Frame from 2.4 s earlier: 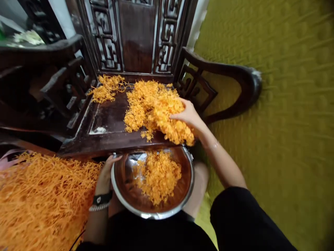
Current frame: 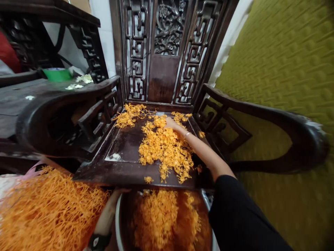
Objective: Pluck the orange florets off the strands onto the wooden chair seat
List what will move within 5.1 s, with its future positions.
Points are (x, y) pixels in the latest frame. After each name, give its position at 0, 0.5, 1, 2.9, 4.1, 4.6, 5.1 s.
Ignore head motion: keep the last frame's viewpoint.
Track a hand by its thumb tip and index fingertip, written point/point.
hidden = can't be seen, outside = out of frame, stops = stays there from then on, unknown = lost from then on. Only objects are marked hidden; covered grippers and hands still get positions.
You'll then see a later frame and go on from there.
steel bowl: (164, 223) (160, 227) hidden (162, 223) (160, 239) (158, 238) (156, 238)
heap of loose orange florets: (164, 148) (165, 185) (154, 219) (159, 221) stops
left hand: (131, 188)/(131, 179) (126, 182)/(127, 184) unknown
right hand: (157, 126)/(158, 122) (181, 200)/(171, 178) (157, 235)/(158, 201) outside (186, 131)/(195, 123) (167, 111)/(167, 112) (142, 139)/(139, 137)

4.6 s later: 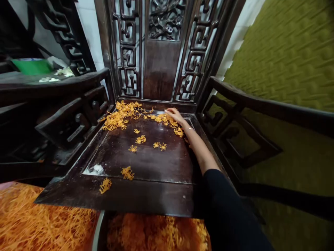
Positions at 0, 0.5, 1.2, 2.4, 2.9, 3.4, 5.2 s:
heap of loose orange florets: (157, 234) (157, 234) (157, 234) outside outside outside hidden
right hand: (164, 109)/(165, 111) (131, 145)/(129, 142) (179, 200)/(168, 182) (96, 149)/(103, 143) (112, 226)/(113, 224) (93, 153)/(102, 147) unknown

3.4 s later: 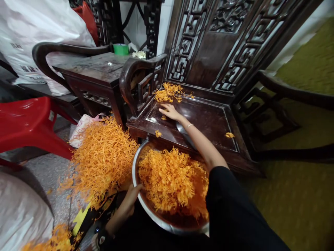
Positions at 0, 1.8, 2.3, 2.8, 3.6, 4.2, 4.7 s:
heap of loose orange florets: (170, 181) outside hidden hidden hidden hidden hidden
small orange floret: (230, 135) (230, 135) (230, 135) (230, 135) (230, 135) (214, 136) (198, 136)
right hand: (160, 110)/(161, 110) (35, 164)/(28, 179) (141, 237)/(141, 231) (144, 230)/(148, 232) (164, 210)/(161, 210) (173, 204)/(170, 203) (195, 193)/(189, 201)

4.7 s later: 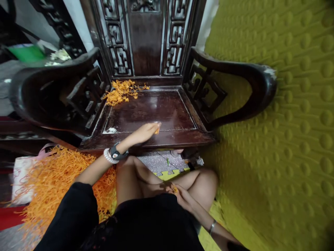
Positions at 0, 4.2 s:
left hand: (160, 123)/(157, 133) (160, 91)/(157, 89)
right hand: (173, 181)/(171, 191) (282, 94)/(272, 99)

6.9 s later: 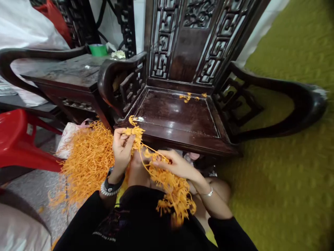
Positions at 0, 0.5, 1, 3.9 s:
orange strands with florets: (164, 178) (185, 155) (206, 151) (188, 155)
left hand: (133, 135)/(128, 132) (162, 105)/(158, 101) (213, 99)/(215, 94) (158, 144)/(165, 150)
right hand: (154, 163)/(151, 165) (193, 164)/(192, 178) (219, 164)/(211, 177) (326, 175)/(306, 180)

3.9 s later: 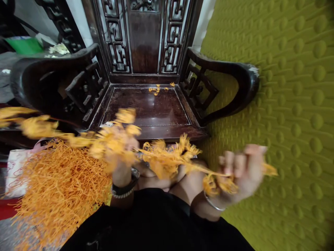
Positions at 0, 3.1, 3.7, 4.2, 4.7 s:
orange strands with florets: (157, 155) (162, 174) (158, 167) (176, 168) (151, 160)
left hand: (111, 160)/(129, 158) (173, 150)/(172, 148) (158, 157)/(161, 159) (171, 171)/(170, 173) (144, 155)/(147, 161)
right hand: (263, 146)/(250, 153) (157, 176)/(153, 165) (171, 148)/(165, 149) unknown

